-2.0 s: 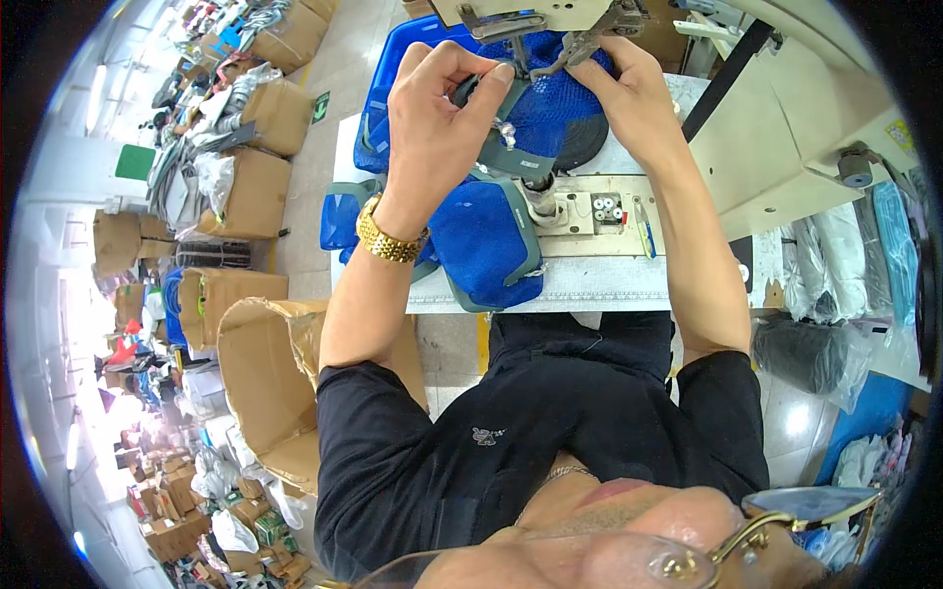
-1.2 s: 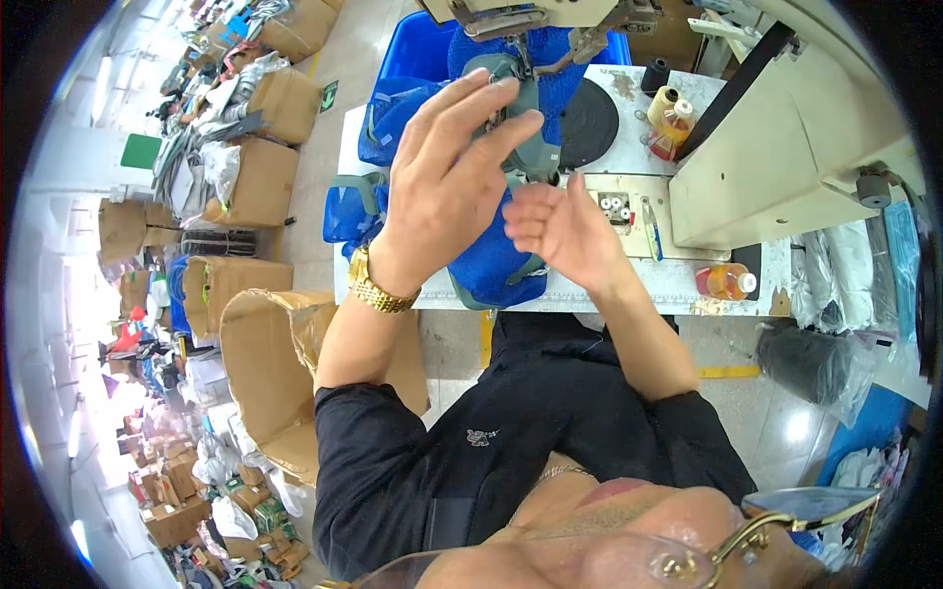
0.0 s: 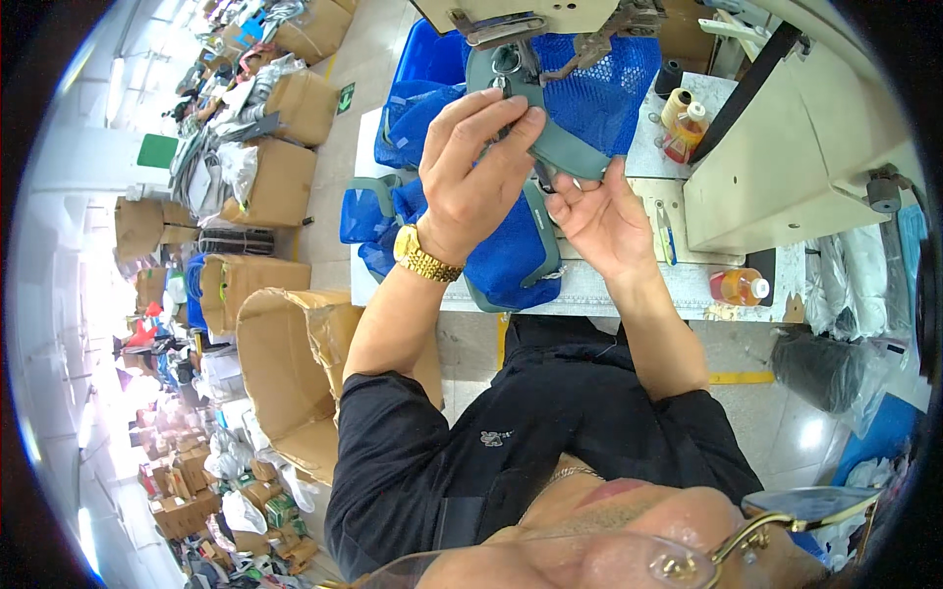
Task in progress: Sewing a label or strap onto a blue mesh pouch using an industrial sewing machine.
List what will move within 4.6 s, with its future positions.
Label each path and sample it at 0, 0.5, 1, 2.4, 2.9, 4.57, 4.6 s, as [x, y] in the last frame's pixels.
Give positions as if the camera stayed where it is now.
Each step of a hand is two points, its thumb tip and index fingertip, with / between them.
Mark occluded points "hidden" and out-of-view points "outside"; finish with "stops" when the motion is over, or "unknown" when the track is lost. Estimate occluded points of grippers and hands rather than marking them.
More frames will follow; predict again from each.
blue mesh pouch with grey-green trim: [578, 103] [584, 97] [590, 100] [619, 132] [613, 159] [618, 122] [618, 122]
left hand: [520, 141]/[538, 116] [525, 126]/[543, 107] [526, 132]/[536, 115] [516, 118]/[525, 94] [532, 123]/[540, 107] [523, 115]/[533, 90] [523, 115]/[533, 89]
right hand: [622, 162]/[596, 151] [642, 138]/[615, 117] [640, 149]/[609, 132] [659, 247]/[644, 215] [662, 230]/[661, 204] [677, 150]/[668, 116] [676, 149]/[667, 113]

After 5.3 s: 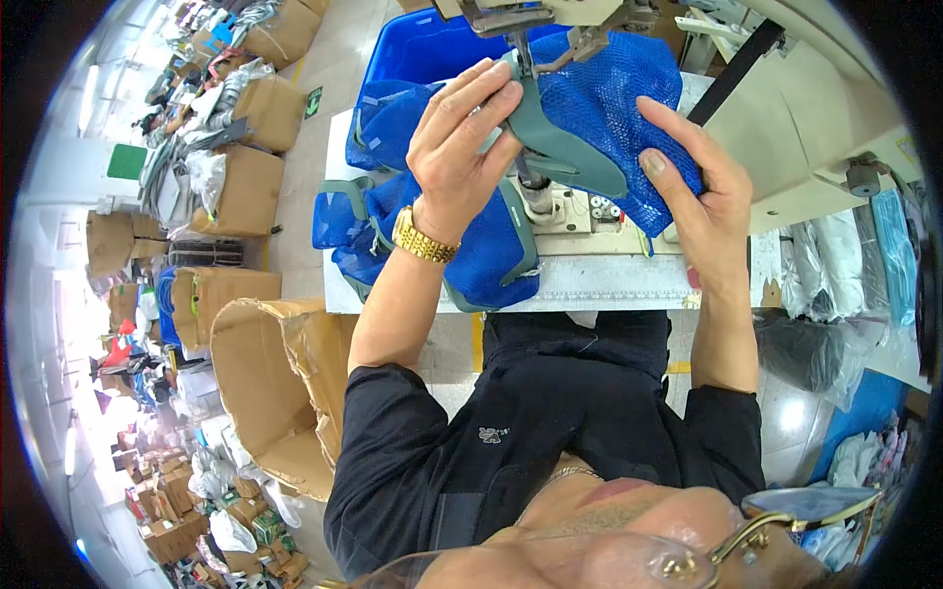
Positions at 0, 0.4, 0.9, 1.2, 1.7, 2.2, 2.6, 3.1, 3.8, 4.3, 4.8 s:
blue mesh pouch with grey-green trim: [604, 125] [603, 138] [593, 141] [577, 150] [535, 165] [507, 156] [504, 153] [517, 143] [539, 140] [543, 137] [548, 128]
left hand: [518, 118]/[520, 87] [512, 114]/[520, 90] [518, 107]/[522, 83] [524, 133]/[519, 91] [524, 137]/[496, 86] [504, 110]/[502, 70] [521, 94]/[503, 56] [529, 69]/[519, 27] [521, 78]/[505, 65] [507, 76]/[505, 53] [511, 82]/[499, 58]
right hand: [647, 155]/[643, 106] [607, 163]/[600, 112] [609, 143]/[606, 112] [595, 149]/[585, 108] [564, 172]/[569, 108] [527, 173]/[560, 97] [523, 160]/[553, 87] [532, 131]/[549, 74] [558, 103]/[552, 67] [564, 104]/[551, 64] [587, 90]/[573, 59]

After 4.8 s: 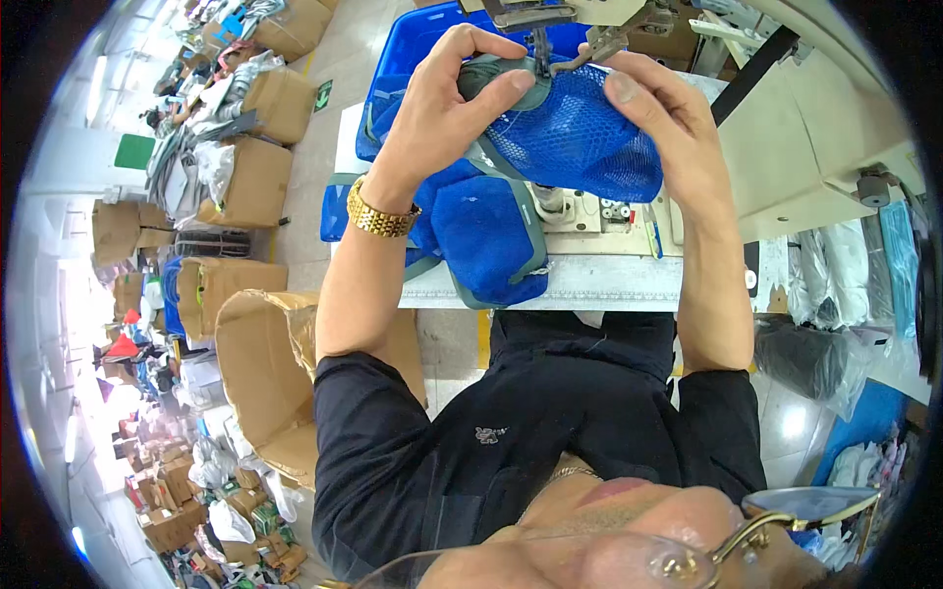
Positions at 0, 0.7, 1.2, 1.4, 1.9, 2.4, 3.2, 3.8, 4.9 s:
blue mesh pouch with grey-green trim: [563, 130] [560, 123] [565, 121] [569, 119] [571, 109] [569, 108] [541, 67] [514, 120] [523, 163]
left hand: [527, 82]/[514, 58] [528, 76]/[507, 61] [532, 71]/[506, 62] [531, 68]/[507, 61] [534, 62]/[515, 59] [547, 38]/[545, 43] [498, 23]/[491, 20] [499, 73]/[502, 59] [562, 134]/[532, 76]
right hand: [602, 92]/[589, 61] [579, 103]/[567, 67] [612, 77]/[579, 60] [620, 80]/[580, 59] [775, 99]/[750, 48] unknown

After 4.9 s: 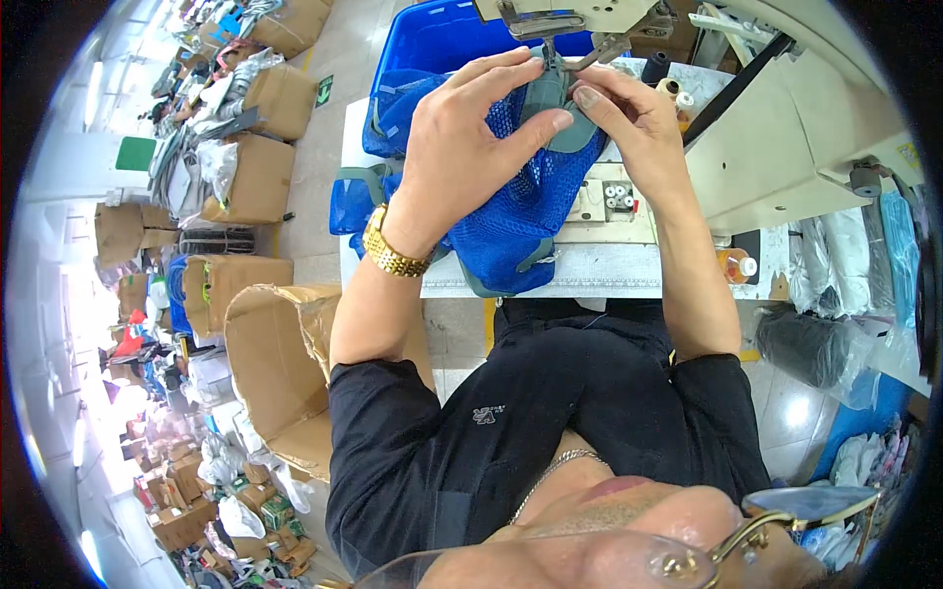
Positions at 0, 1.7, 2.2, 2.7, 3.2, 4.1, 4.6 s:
blue mesh pouch with grey-green trim: [530, 155] [531, 134] [539, 128] [550, 116] [568, 97] [533, 108] [536, 110]
left hand: [567, 127]/[538, 72] [562, 113]/[529, 54] [573, 108]/[547, 54] [562, 98]/[550, 62] [557, 140]/[555, 103] [505, 126]/[534, 102] [514, 131]/[542, 103]

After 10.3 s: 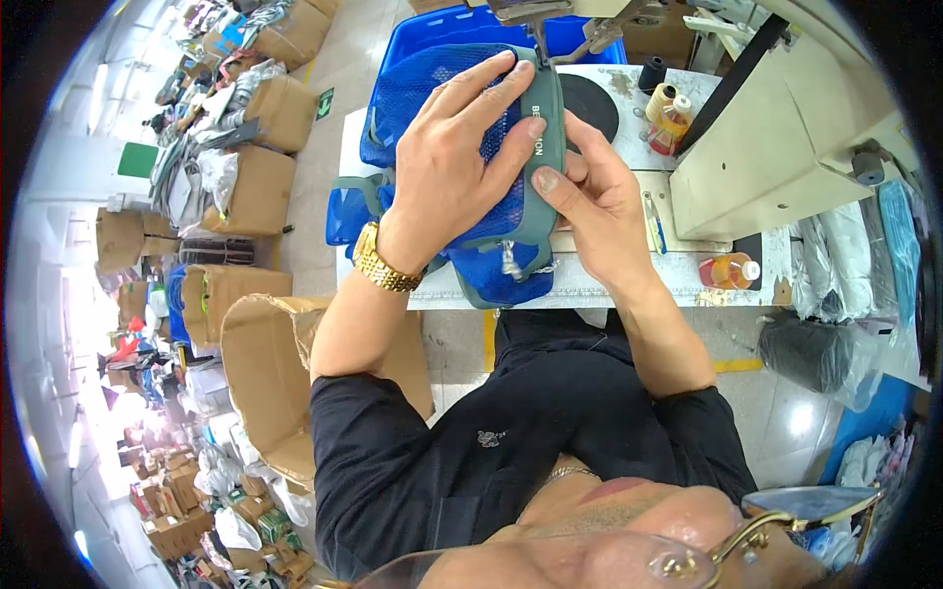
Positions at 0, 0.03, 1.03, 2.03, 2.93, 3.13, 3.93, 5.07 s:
blue mesh pouch with grey-green trim: [486, 140] [486, 140] [474, 109] [480, 130] [490, 157] [505, 167] [533, 168] [521, 140]
left hand: [534, 128]/[529, 75] [535, 127]/[528, 73] [532, 148]/[540, 101] [524, 111]/[527, 58] [532, 84]/[517, 54] [526, 77]/[517, 44] [579, 139]/[518, 51] [562, 99]/[541, 54]
right hand: [534, 176]/[543, 110] [533, 175]/[544, 109] [559, 132]/[535, 100] [549, 106]/[529, 97] [545, 115]/[551, 105] [555, 113]/[556, 100] [576, 71]/[558, 76] [604, 78]/[583, 42]

